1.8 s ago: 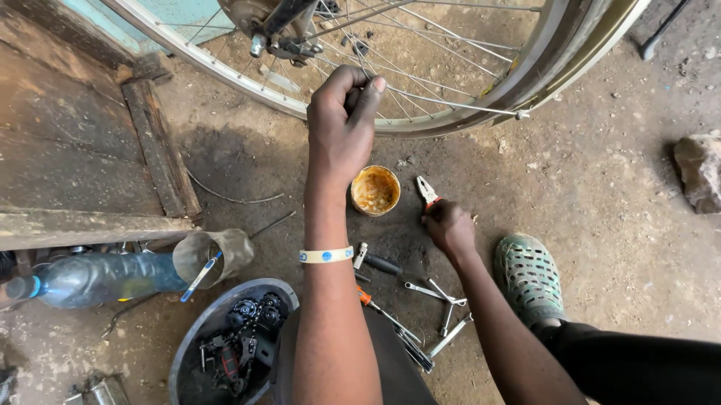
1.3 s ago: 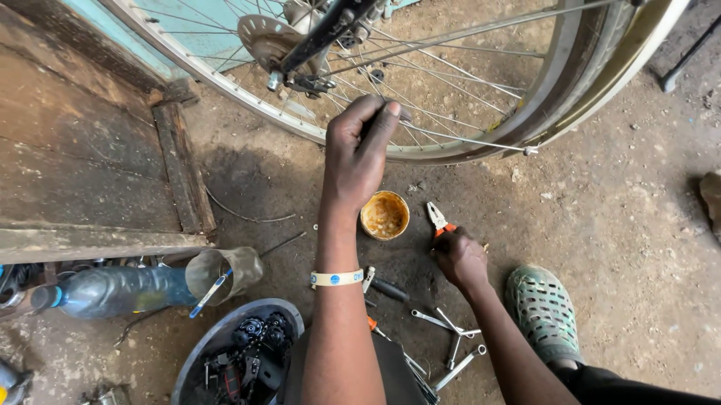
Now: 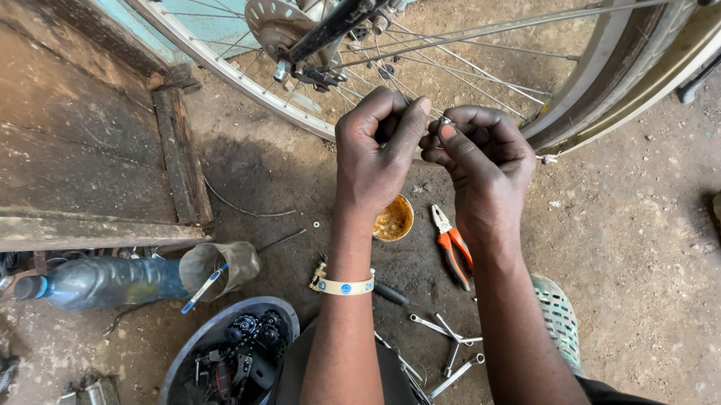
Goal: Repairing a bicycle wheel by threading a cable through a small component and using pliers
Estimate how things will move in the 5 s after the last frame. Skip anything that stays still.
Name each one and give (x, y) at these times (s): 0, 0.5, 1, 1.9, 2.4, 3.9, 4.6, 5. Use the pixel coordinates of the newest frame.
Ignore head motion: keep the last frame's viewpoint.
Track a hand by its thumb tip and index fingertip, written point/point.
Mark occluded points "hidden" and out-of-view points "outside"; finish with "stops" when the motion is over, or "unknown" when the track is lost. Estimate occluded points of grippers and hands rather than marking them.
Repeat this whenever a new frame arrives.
thin steel brake cable: (415, 97) (407, 96) (405, 96) (403, 95) (395, 94) (390, 107) stops
small metal cable pinch bolt: (445, 120) (435, 119) (431, 120) (424, 116) (417, 120) (399, 126) (395, 127) (403, 123)
left hand: (419, 103)/(413, 130) (414, 103)/(411, 130) (417, 102)/(411, 132) (419, 110)/(421, 132) (409, 113)/(413, 122) (402, 119)/(407, 121) (385, 106)/(393, 109) (382, 92)/(398, 83)
right hand: (444, 129)/(452, 119) (432, 129)/(443, 116) (426, 127)/(442, 115) (426, 119)/(424, 127) (430, 124)/(425, 132) (406, 133)/(410, 141) (404, 135)/(406, 141) (412, 134)/(410, 141)

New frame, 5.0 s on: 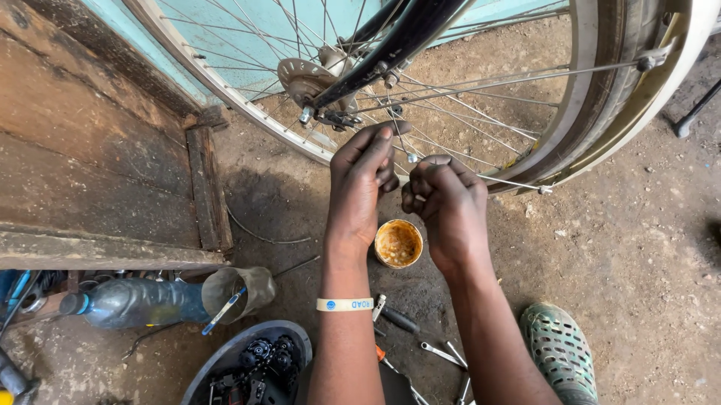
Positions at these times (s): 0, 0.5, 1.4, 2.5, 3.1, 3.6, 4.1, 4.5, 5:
left hand: (394, 132)/(408, 125) (398, 144)/(398, 145) (407, 146)/(406, 141) (410, 131)/(407, 128) (404, 133)/(404, 132) (405, 133)/(406, 133) (406, 134)/(410, 136) (405, 133)/(406, 131) (404, 132)/(403, 133)
right hand: (421, 166)/(419, 172) (416, 171)/(414, 174) (415, 168)/(417, 173) (421, 154)/(424, 149) (422, 150)/(412, 151) (419, 143)/(401, 158) (418, 139)/(400, 162) (430, 143)/(419, 156) (411, 151)/(415, 147)

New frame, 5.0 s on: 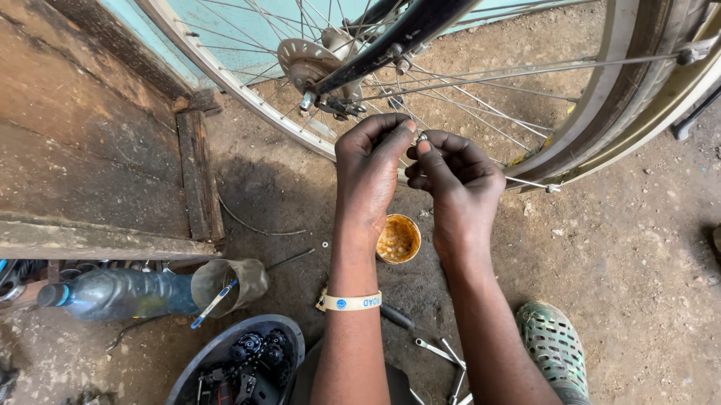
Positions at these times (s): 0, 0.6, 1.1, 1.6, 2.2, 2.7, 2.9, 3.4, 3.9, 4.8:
right hand: (418, 144)/(422, 140) (424, 142)/(426, 137) (433, 134)/(416, 145) (433, 135)/(417, 146) (433, 133)/(428, 137) (429, 138)/(433, 129) (430, 138)/(432, 129) (432, 133)/(426, 140) (429, 139)/(441, 132) (428, 137)/(425, 136)

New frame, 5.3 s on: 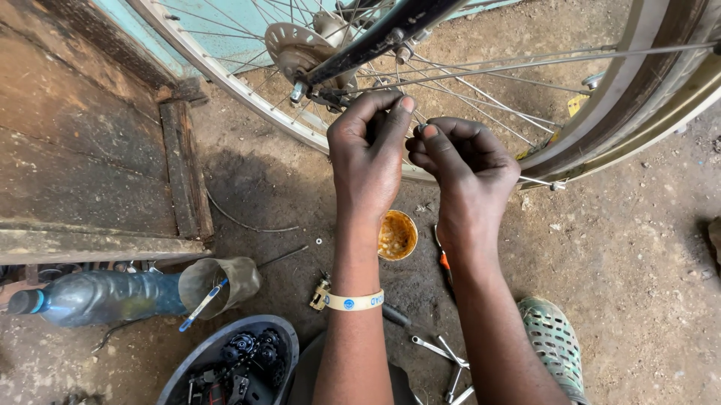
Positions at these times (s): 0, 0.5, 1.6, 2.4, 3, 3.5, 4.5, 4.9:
thin steel brake cable: (403, 94) (401, 92) (419, 116) (425, 118) (423, 116) (418, 104) (448, 125) (453, 124)
small metal cable pinch bolt: (420, 129) (417, 129) (426, 128) (432, 127) (432, 128) (432, 125) (443, 125) (445, 121)
left hand: (407, 99)/(411, 104) (408, 107)/(413, 108) (413, 105)/(415, 109) (415, 104)/(419, 107) (413, 104)/(421, 105) (422, 103)/(426, 101) (448, 126)/(464, 112) (445, 116)/(464, 108)
right hand: (424, 130)/(431, 127) (426, 135)/(421, 131) (428, 133)/(426, 130) (433, 133)/(449, 133) (428, 133)/(441, 120) (426, 130)/(443, 127) (460, 128)/(455, 130) (461, 129)/(457, 130)

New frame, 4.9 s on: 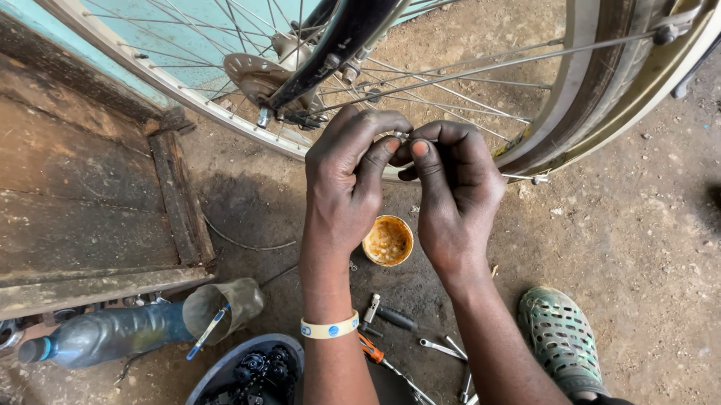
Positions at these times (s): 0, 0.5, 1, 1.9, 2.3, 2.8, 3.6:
thin steel brake cable: (409, 137) (408, 139) (392, 136) (357, 115) (354, 145) (362, 159) (367, 136)
small metal cable pinch bolt: (400, 135) (403, 140) (380, 121) (343, 126) (353, 134) (352, 134) (354, 128)
left hand: (396, 132)/(413, 123) (395, 131)/(403, 132) (370, 122)/(373, 127) (335, 131)/(340, 124) (340, 135)/(353, 133) (342, 132)/(352, 136) (347, 133)/(352, 126)
right hand: (420, 140)/(417, 141) (419, 142)/(417, 142) (415, 148)/(413, 148) (364, 128)/(366, 120) (355, 152)/(361, 134) (364, 180)/(364, 168) (352, 141)/(360, 133)

